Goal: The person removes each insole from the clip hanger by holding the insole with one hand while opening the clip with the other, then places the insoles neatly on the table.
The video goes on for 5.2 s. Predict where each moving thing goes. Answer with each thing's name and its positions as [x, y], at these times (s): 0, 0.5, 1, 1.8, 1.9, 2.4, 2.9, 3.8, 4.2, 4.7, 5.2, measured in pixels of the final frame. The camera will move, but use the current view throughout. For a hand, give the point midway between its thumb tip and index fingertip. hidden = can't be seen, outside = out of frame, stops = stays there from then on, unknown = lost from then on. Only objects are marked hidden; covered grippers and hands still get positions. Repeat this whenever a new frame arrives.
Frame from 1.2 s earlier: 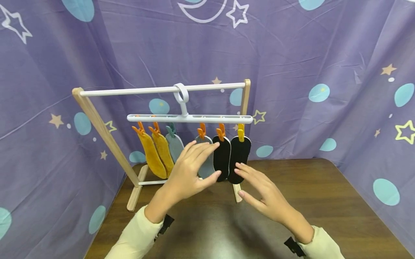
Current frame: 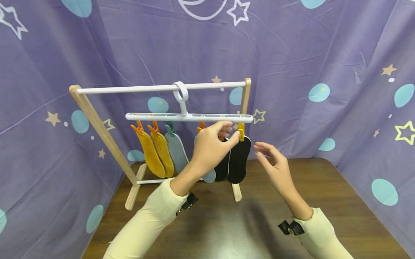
black insole: [239, 160] [239, 160] [239, 160] [235, 154] [236, 155] [238, 159] [239, 164] [240, 168] [239, 170] stops
right hand: [252, 148] [247, 151] [244, 157] [243, 155] [242, 155] [240, 161] [240, 165] [242, 168] stops

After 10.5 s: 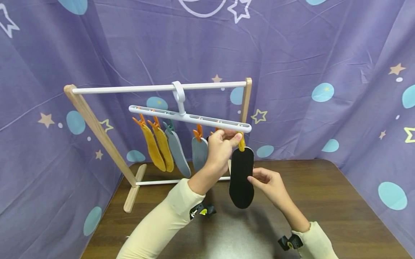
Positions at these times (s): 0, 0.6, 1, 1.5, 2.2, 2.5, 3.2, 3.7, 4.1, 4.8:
black insole: [242, 178] [243, 179] [245, 179] [254, 178] [263, 180] [266, 181] [268, 184] [268, 188] stops
right hand: [243, 176] [244, 177] [247, 178] [255, 175] [264, 173] [266, 174] [267, 177] [267, 181] [268, 182] [269, 185]

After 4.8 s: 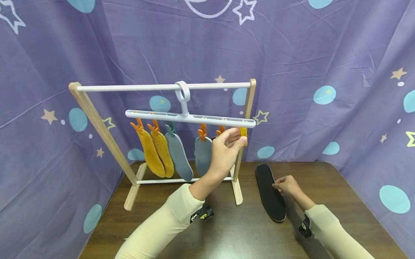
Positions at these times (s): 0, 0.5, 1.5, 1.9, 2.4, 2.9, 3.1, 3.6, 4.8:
black insole: [270, 192] [273, 194] [272, 192] [271, 191] [272, 192] [273, 194] [272, 194] [270, 193] [269, 203]
black insole: hidden [229, 158] [229, 158] [229, 158] [231, 156] [230, 160] [228, 160] [226, 160] [222, 164]
left hand: [239, 134] [233, 134] [217, 128] [221, 125] [222, 125] [224, 126] stops

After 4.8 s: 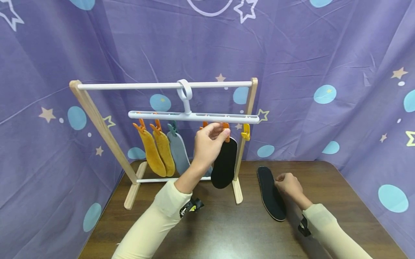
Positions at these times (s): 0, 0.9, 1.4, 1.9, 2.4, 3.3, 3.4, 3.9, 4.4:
right hand: [271, 183] [242, 163] [236, 162] [232, 164] [232, 165] stops

